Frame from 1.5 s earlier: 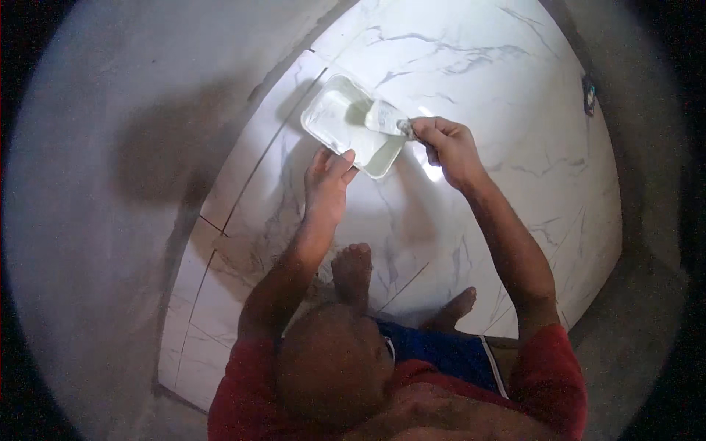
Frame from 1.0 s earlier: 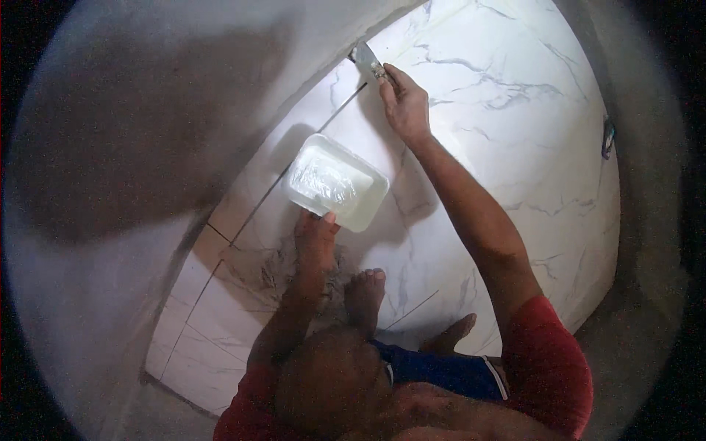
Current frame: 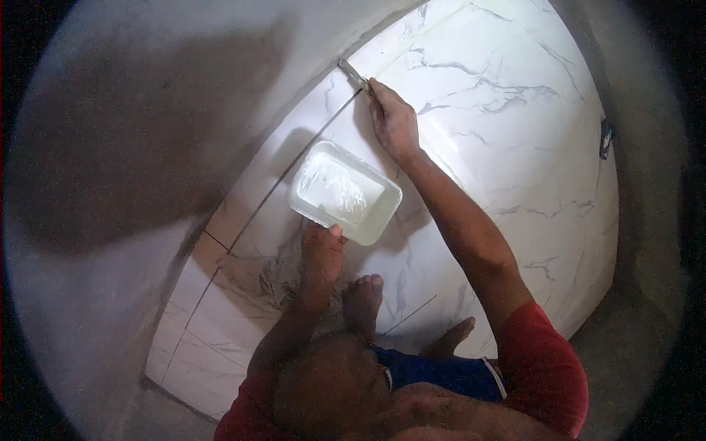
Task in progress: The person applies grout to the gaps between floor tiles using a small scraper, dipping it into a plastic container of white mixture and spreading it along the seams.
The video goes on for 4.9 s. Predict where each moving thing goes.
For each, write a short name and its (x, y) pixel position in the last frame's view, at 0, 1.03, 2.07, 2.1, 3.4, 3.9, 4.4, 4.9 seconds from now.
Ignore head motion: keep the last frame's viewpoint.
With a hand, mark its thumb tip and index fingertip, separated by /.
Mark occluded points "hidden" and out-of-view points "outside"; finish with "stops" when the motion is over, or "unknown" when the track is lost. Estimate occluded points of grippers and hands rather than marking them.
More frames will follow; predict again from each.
small metal scraper: (356, 76) (354, 78) (358, 63) (358, 64) (369, 88) (369, 79) (370, 83) (361, 105)
right hand: (376, 102)/(375, 81) (385, 104)/(363, 78) (377, 75)/(368, 67) (379, 77)/(369, 69) (388, 92)/(374, 85) (392, 91)/(377, 80) (388, 103)/(382, 95) (381, 125)/(372, 108)

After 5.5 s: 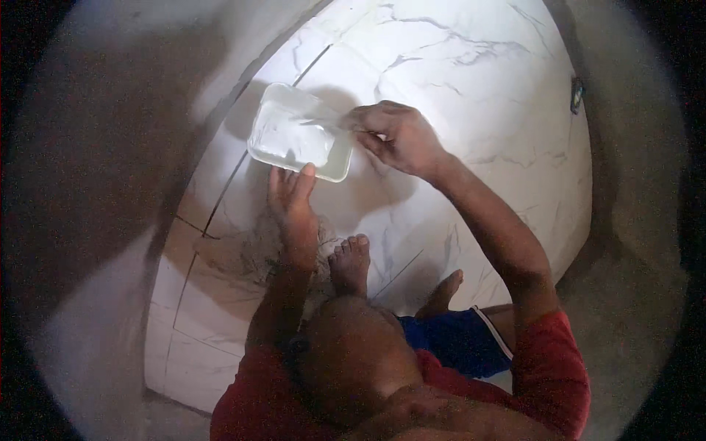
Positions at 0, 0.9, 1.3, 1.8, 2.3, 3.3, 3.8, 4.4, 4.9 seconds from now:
white rectangular plastic container: (300, 132) (290, 138) (282, 159) (296, 166) (304, 163) (294, 167) (289, 168) (286, 167) (281, 150)
small metal scraper: (334, 122) (322, 156) (318, 184) (317, 188) (302, 179) (287, 172) (292, 155) (299, 162) (342, 153)
left hand: (308, 167)/(288, 150) (299, 176)/(277, 154) (291, 200)/(274, 174) (302, 204)/(290, 179) (306, 202)/(290, 178) (306, 206)/(286, 177) (304, 209)/(286, 179) (297, 205)/(278, 178) (296, 188)/(268, 165)
right hand: (359, 133)/(350, 117) (344, 173)/(321, 156) (344, 200)/(319, 188) (360, 204)/(328, 195) (350, 204)/(320, 193) (331, 190)/(304, 174) (329, 184)/(306, 162) (338, 185)/(315, 161) (374, 183)/(365, 159)

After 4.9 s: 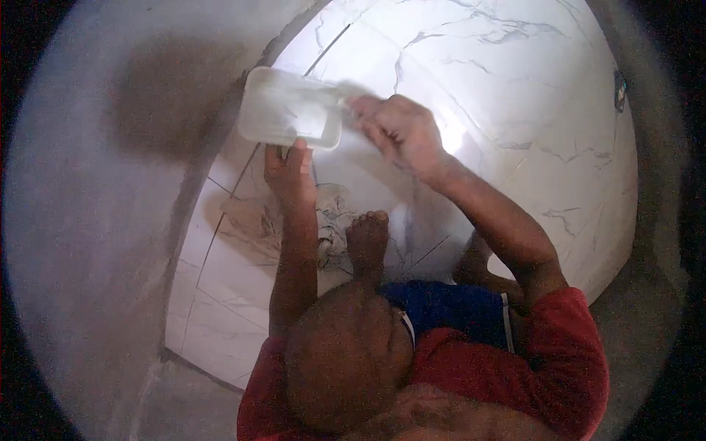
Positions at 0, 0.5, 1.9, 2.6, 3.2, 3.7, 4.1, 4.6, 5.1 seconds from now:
white rectangular plastic container: (291, 108) (305, 51) (302, 54) (292, 78) (284, 92) (273, 105) (279, 88) (293, 75) (294, 66)
small metal scraper: (336, 100) (424, 54) (420, 59) (420, 57) (420, 58) (422, 54) (424, 54) (422, 59) (461, 50)
left hand: (301, 141)/(281, 124) (330, 72)/(301, 67) (341, 67)/(290, 76) (336, 94)/(284, 102) (330, 111)/(279, 120) (322, 125)/(266, 136) (331, 116)/(273, 123) (338, 105)/(283, 103) (338, 92)/(280, 95)
right hand: (370, 132)/(358, 106) (432, 76)/(436, 62) (430, 80)/(434, 64) (433, 79)/(437, 61) (435, 78)/(437, 61) (438, 77)/(440, 58) (442, 77)/(442, 56) (437, 81)/(439, 59) (471, 62)/(472, 59)

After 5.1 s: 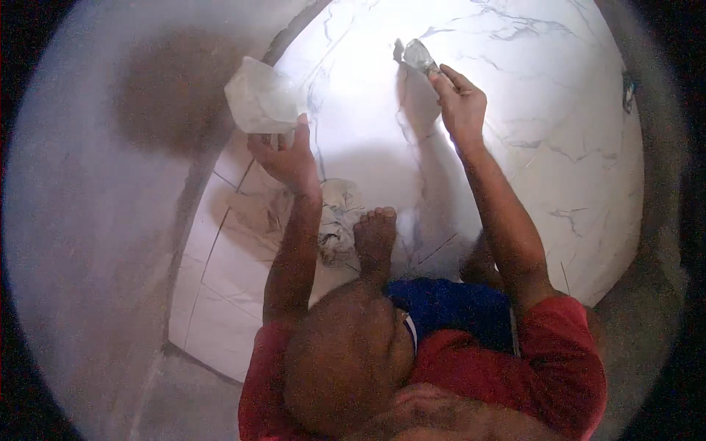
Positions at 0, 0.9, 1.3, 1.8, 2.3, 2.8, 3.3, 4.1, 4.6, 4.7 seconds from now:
white rectangular plastic container: (265, 98) (276, 149) (291, 152) (288, 159) (300, 153) (311, 150) (309, 156) (302, 192) (301, 202) (303, 200)
small metal scraper: (426, 63) (375, 26) (382, 13) (359, 11) (381, 32) (364, 19) (359, 9) (257, 125) (369, 9) (363, 5)
left hand: (303, 118)/(257, 123) (297, 173)/(265, 165) (310, 178)/(279, 166) (307, 184)/(279, 169) (315, 184)/(290, 168) (324, 185)/(299, 165) (318, 187)/(299, 170) (301, 219)/(298, 209) (293, 233)/(291, 223) (291, 231)/(287, 214)
right hand: (433, 77)/(440, 70) (390, 29)/(390, 34) (393, 22)/(399, 14) (383, 19)/(370, 9) (404, 41)/(399, 27) (383, 27)/(386, 18) (360, 12)/(370, 2) (276, 128)/(277, 122) (368, 7)/outside (362, 4)/outside

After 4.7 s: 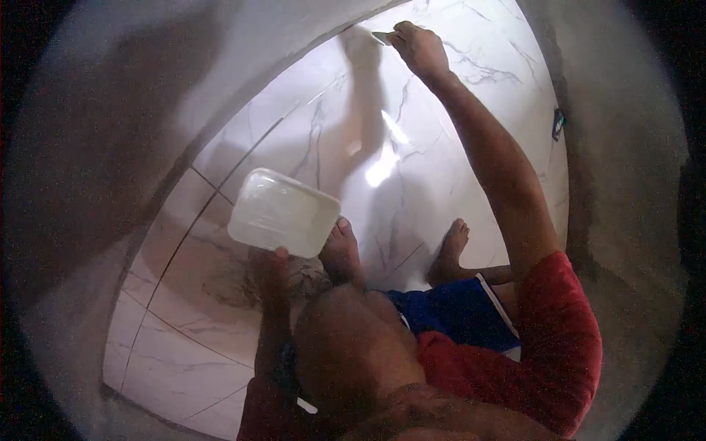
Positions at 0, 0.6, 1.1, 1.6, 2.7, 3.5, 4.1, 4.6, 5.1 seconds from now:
white rectangular plastic container: (284, 214) (251, 227) (242, 261) (230, 269) (233, 245) (218, 273) (226, 258) (230, 260) (232, 259)
small metal scraper: (387, 37) (391, 41) (395, 44) (376, 50) (309, 99) (281, 121) (310, 106) (374, 45) (280, 131)
left hand: (275, 246)/(261, 230) (265, 267)/(243, 258) (246, 302)/(228, 273) (221, 307)/(216, 286) (233, 279)/(228, 271) (219, 308)/(206, 288) (231, 289)/(216, 282) (226, 291)/(225, 279) (228, 291)/(225, 280)
right hand: (389, 36)/(398, 35) (285, 139)/(280, 130) (397, 42)/(405, 38) (380, 50)/(391, 47) (308, 103)/(316, 91) (295, 139)/(285, 124) (324, 124)/(314, 108) (379, 47)/(384, 45) (284, 148)/(284, 139)

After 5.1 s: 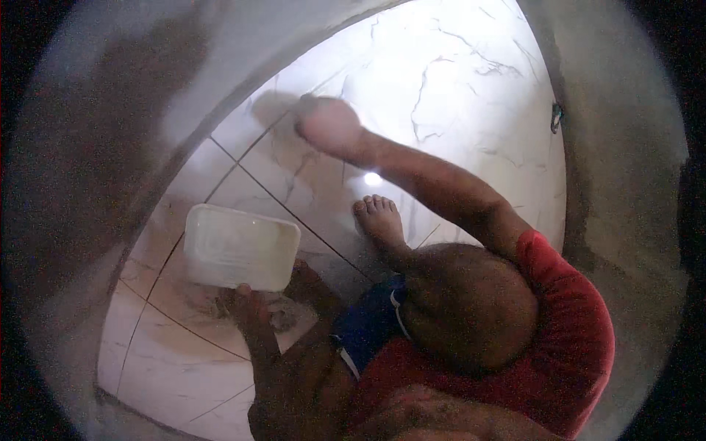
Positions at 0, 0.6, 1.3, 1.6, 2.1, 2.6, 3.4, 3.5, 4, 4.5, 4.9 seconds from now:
white rectangular plastic container: (242, 248) (238, 251) (243, 248) (240, 247) (240, 247) (245, 245) (240, 250) (242, 248) (247, 243) (246, 235) (236, 218)
small metal scraper: (306, 104) (401, 30) (284, 112) (312, 91) (407, 37) (348, 62) (407, 39) (406, 39) (375, 70) (335, 114) (312, 113)
left hand: (238, 283)/(233, 272) (236, 290)/(231, 278) (240, 285)/(225, 268) (242, 281)/(230, 267) (245, 286)/(239, 283) (248, 281)/(235, 276) (241, 283)/(226, 273) (240, 283)/(229, 268) (241, 282)/(232, 269) (245, 276)/(242, 271) (245, 253)/(222, 239)
right hand: (309, 121)/(309, 113) (408, 27)/(411, 23) (295, 127)/(292, 117) (317, 108)/(313, 98) (406, 33)/(417, 34) (355, 62)/(363, 59) (411, 36)/(418, 32) (408, 35)/(418, 33) (312, 97)/(317, 93) (349, 122)/(344, 113) (330, 133)/(326, 122)

